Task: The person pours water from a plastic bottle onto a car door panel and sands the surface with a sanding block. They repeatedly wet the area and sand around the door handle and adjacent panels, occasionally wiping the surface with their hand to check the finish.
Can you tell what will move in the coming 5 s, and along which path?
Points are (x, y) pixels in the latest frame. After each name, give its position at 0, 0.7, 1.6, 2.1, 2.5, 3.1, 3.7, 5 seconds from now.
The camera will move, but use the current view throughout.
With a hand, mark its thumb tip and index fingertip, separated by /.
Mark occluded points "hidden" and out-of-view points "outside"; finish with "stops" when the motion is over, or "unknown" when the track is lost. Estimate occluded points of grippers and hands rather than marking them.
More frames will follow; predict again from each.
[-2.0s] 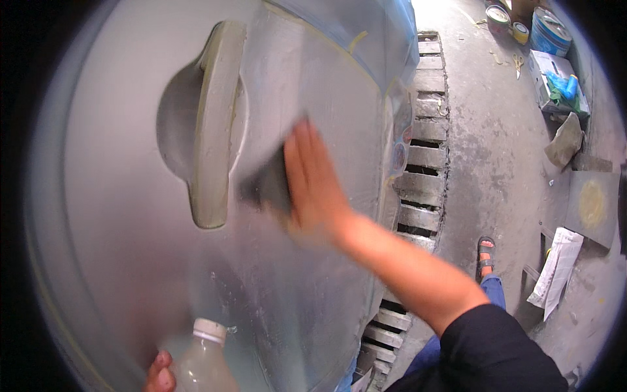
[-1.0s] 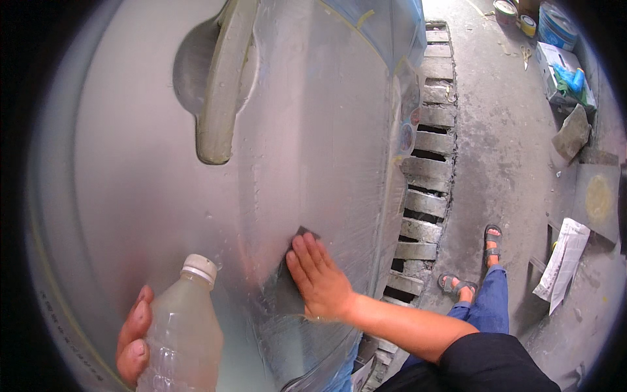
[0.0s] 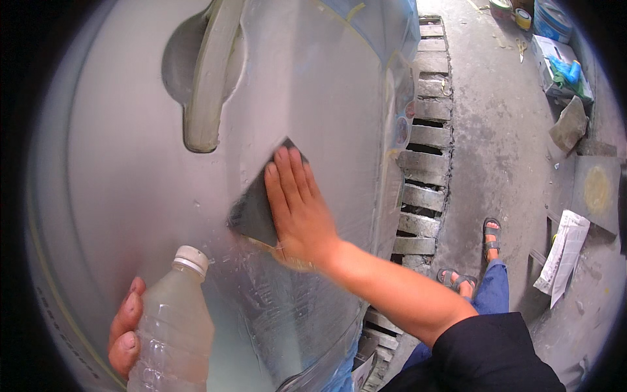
clear plastic water bottle: (173, 331) (168, 363) (345, 295) (383, 197) (375, 218) (382, 251) (384, 240) (391, 256)
dark gray sandpaper pad: (265, 201) (399, 199) (360, 234) (411, 143) (398, 172) (399, 211) (405, 205) (399, 225)
left hand: (138, 347)/(110, 296) (185, 348)/(136, 302) (305, 232)/(280, 195) (327, 62)/(306, 20) (317, 79)/(292, 34) (324, 86)/(304, 43) (311, 61)/(281, 19) (336, 118)/(327, 76)
right hand: (275, 238)/(270, 187) (388, 212)/(385, 175) (340, 262)/(332, 214) (390, 151)/(377, 123) (384, 179)/(366, 154) (388, 223)/(369, 192) (394, 216)/(375, 182) (390, 234)/(378, 202)

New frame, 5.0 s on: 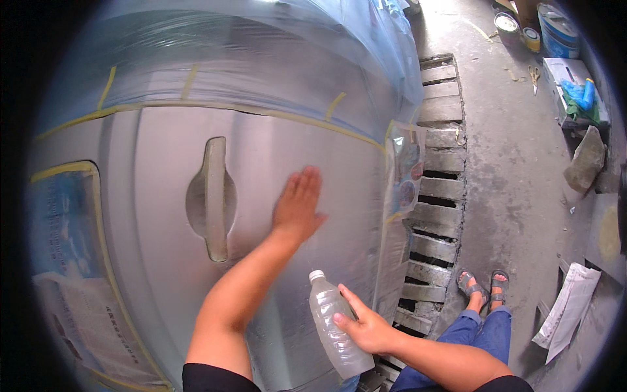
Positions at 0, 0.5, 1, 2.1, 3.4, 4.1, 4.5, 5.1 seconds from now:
clear plastic water bottle: (338, 326) (344, 320) (350, 314) (366, 326) (327, 371) (313, 374) (316, 384) (317, 389)
dark gray sandpaper pad: (349, 306) hidden hidden (382, 311) (335, 352) (326, 363) (326, 372) (326, 376)
left hand: (324, 210)/(316, 174) (338, 192)/(330, 158) unknown

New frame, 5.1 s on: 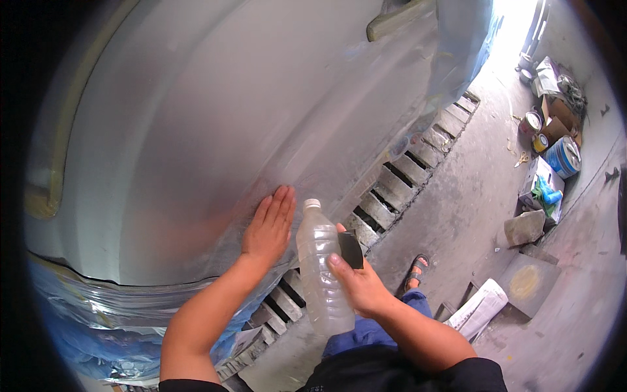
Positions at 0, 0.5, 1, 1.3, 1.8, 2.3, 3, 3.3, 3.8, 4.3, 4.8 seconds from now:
clear plastic water bottle: (323, 270) (339, 266) (204, 176) (163, 151) (222, 93) (276, 65) (283, 64) (290, 64) (294, 73) (288, 79) (296, 83)
dark gray sandpaper pad: (350, 250) (360, 244) (385, 150) (313, 161) (284, 194) (306, 159) (290, 185) (320, 113) (288, 177) (309, 161) (326, 122)
left hand: (285, 228)/(291, 199) (320, 247)/(344, 228) (262, 219)/(222, 124) (190, 214)/(167, 84) (228, 180)/(241, 28) (278, 136)/(284, 20) (285, 145)/(287, 17) (286, 152)/(298, 23) (289, 169)/(305, 29) (278, 172)/(301, 37) (285, 160)/(312, 41)
right hand: (329, 256)/(335, 229) (346, 249)/(348, 216) (367, 154)/(382, 124) (294, 183)/(312, 144) (275, 199)/(287, 164) (292, 172)/(307, 137) (282, 186)/(297, 150) (295, 139)/(337, 105) (279, 181)/(298, 144) (295, 167)/(319, 132) (311, 138)/(344, 105)

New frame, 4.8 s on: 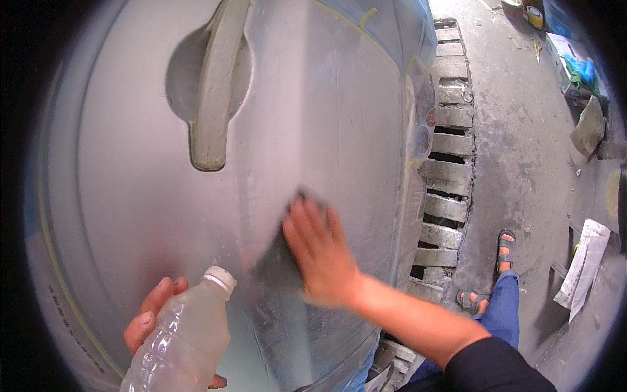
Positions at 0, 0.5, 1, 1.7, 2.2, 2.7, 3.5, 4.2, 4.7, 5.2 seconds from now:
clear plastic water bottle: (181, 343) (187, 331) (200, 321) (208, 316) (211, 315) (213, 317) (207, 332) (196, 339) (199, 343) (199, 354)
dark gray sandpaper pad: (287, 245) (278, 169) (287, 94) (294, 176) (283, 147) (292, 86) (283, 187) (287, 255) (302, 307) (298, 316)
left hand: (226, 383)/(150, 315) (243, 386)/(149, 325) (219, 374)/(144, 307) (194, 347)/(159, 281) (188, 338)/(166, 278) (182, 335)/(170, 279) (170, 340)/(168, 294) (221, 370)/(168, 307) (236, 381)/(184, 311) outside/(185, 316)
right hand: (287, 266)/(288, 214) (285, 201)/(286, 144) (279, 137)/(293, 77) (293, 186)/(284, 128) (287, 161)/(293, 99) (282, 112)/(305, 61) (282, 200)/(296, 138) (286, 268)/(278, 218) (302, 312)/(292, 282) (296, 326)/(284, 294)

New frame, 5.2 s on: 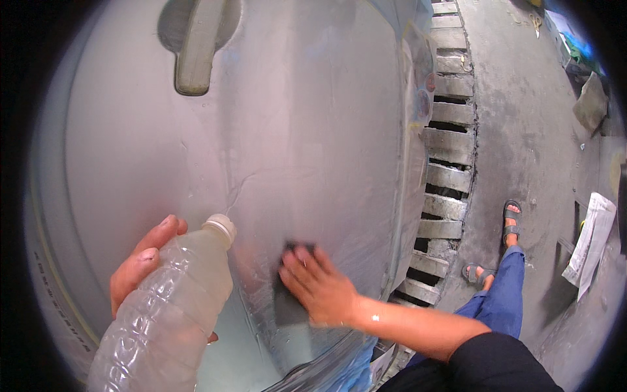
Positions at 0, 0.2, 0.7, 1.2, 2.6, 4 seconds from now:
clear plastic water bottle: (165, 314) (163, 316) (162, 317) (161, 318) (194, 271) (199, 347)
dark gray sandpaper pad: (293, 282) (268, 206) (286, 272) (301, 282) (277, 162) (339, 258)
left hand: (217, 368)/(149, 263) (220, 361)/(153, 250) unknown
right hand: (291, 295)/(276, 257) (279, 248)/(270, 196) (284, 282)/(278, 238) (297, 285)/(289, 247) (279, 181)/(281, 124) (323, 281)/(320, 236)

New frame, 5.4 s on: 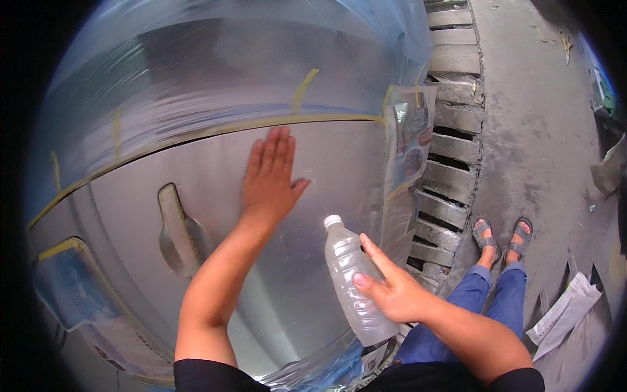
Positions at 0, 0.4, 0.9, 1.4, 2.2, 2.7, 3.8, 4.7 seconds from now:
clear plastic water bottle: (358, 282) (352, 284) (352, 288) (372, 280) (354, 290) (255, 316) (189, 263) (193, 254)
dark gray sandpaper pad: hidden hidden hidden hidden (372, 271) (320, 257) (272, 208) (262, 164)
left hand: (307, 180)/(290, 138) (309, 181)/(288, 139) (294, 179)/(268, 138) (351, 172)/(345, 136) (314, 231)/(304, 194) (259, 302)/(238, 264) (173, 271)/(180, 213) (168, 243)/(189, 205)
right hand: (356, 278)/(364, 240) (349, 281)/(360, 241) (349, 283)/(361, 242) (372, 275)/(385, 241) (349, 287)/(364, 245) (313, 255)/(316, 227) (270, 214)/(273, 172) (263, 192)/(271, 147)

